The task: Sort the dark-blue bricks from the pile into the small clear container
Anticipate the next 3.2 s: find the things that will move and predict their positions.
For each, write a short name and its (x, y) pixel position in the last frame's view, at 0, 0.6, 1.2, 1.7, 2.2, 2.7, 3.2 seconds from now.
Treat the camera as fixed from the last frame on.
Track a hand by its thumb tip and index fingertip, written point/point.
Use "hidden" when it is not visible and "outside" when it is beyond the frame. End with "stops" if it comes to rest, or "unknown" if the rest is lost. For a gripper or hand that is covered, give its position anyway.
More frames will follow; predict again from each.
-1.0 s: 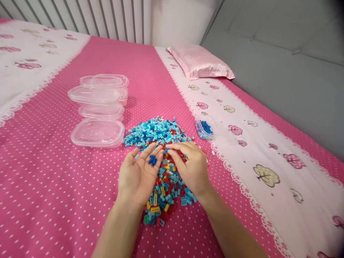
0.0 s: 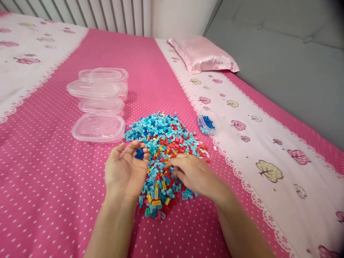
handful of dark-blue bricks: (140, 154) (140, 154) (140, 154) (141, 154) (151, 155) (164, 159) (159, 152)
left hand: (127, 145)/(134, 143) (128, 145)/(134, 143) (128, 145)/(135, 144) (128, 146)/(135, 144) (140, 144)/(151, 139) (152, 146)/(165, 139) (139, 144)/(161, 135)
right hand: (176, 170)/(166, 170) (169, 167)/(163, 172) (172, 172)/(161, 171) (171, 170)/(166, 170) (169, 163)/(162, 163) (173, 153)/(165, 145) (173, 147)/(166, 136)

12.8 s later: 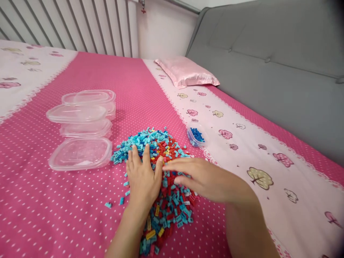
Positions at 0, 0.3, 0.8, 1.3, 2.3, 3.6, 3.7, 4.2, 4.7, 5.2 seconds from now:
handful of dark-blue bricks: hidden hidden hidden hidden (133, 170) hidden hidden (144, 168) stops
left hand: (161, 159)/(148, 146) (166, 163)/(154, 147) (164, 163)/(156, 147) (146, 153)/(145, 142) (122, 161)/(128, 156) (138, 160)/(142, 154) (139, 160)/(143, 152) (136, 160)/(140, 153) stops
right hand: (176, 178)/(161, 173) (200, 154)/(190, 148) (177, 174)/(172, 172) (178, 155)/(172, 153) (162, 158)/(155, 148) (168, 151)/(161, 148) (162, 156)/(152, 150) (169, 155)/(165, 151) (168, 158)/(166, 155) (167, 154)/(163, 151)

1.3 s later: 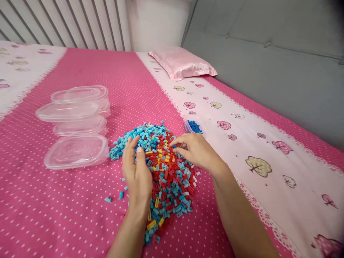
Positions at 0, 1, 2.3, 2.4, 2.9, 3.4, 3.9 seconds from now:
handful of dark-blue bricks: hidden (129, 166) hidden hidden (140, 163) stops
left hand: (140, 148)/(140, 137) (118, 157)/(123, 152) (134, 155)/(138, 149) (135, 155)/(139, 147) (131, 156)/(135, 148) stops
right hand: (175, 148)/(168, 146) (159, 152)/(151, 143) (163, 144)/(156, 141) (157, 149)/(146, 144) (166, 149)/(162, 145) (165, 152)/(163, 149) (163, 147)/(159, 145)

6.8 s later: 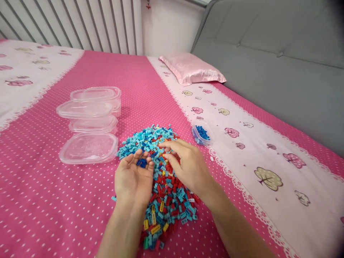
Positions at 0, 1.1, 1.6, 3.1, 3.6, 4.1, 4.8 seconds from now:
handful of dark-blue bricks: (142, 163) (137, 163) (139, 163) (139, 164) (138, 164) (139, 164) (153, 165)
left hand: (135, 156)/(139, 152) (130, 157)/(133, 154) (131, 156)/(134, 154) (130, 157)/(133, 154) (129, 156)/(131, 154) (131, 156)/(132, 154) (144, 156)/(147, 152)
right hand: (168, 153)/(158, 146) (159, 159)/(159, 156) (161, 159)/(159, 160) (157, 177)/(155, 169) (172, 162)/(169, 159) (169, 164)/(164, 162) (198, 143)/(192, 137)

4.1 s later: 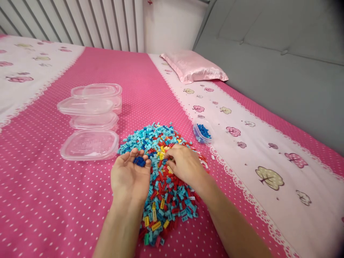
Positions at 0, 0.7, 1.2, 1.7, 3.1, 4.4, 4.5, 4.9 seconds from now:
handful of dark-blue bricks: (140, 161) (154, 162) (146, 156) hidden (205, 139) (196, 144) (191, 146) (169, 162)
single dark-blue brick: hidden hidden hidden hidden hidden (150, 162) (150, 154) (167, 150)
left hand: (131, 154)/(133, 152) (145, 153)/(148, 149) (137, 147)/(145, 144) (187, 162)/(185, 142) (192, 173)/(191, 155) (148, 163)/(149, 161) (150, 157)/(150, 155) (165, 152)/(167, 145)
right hand: (169, 161)/(165, 160) (200, 141)/(194, 134) (168, 144)/(164, 135) unknown

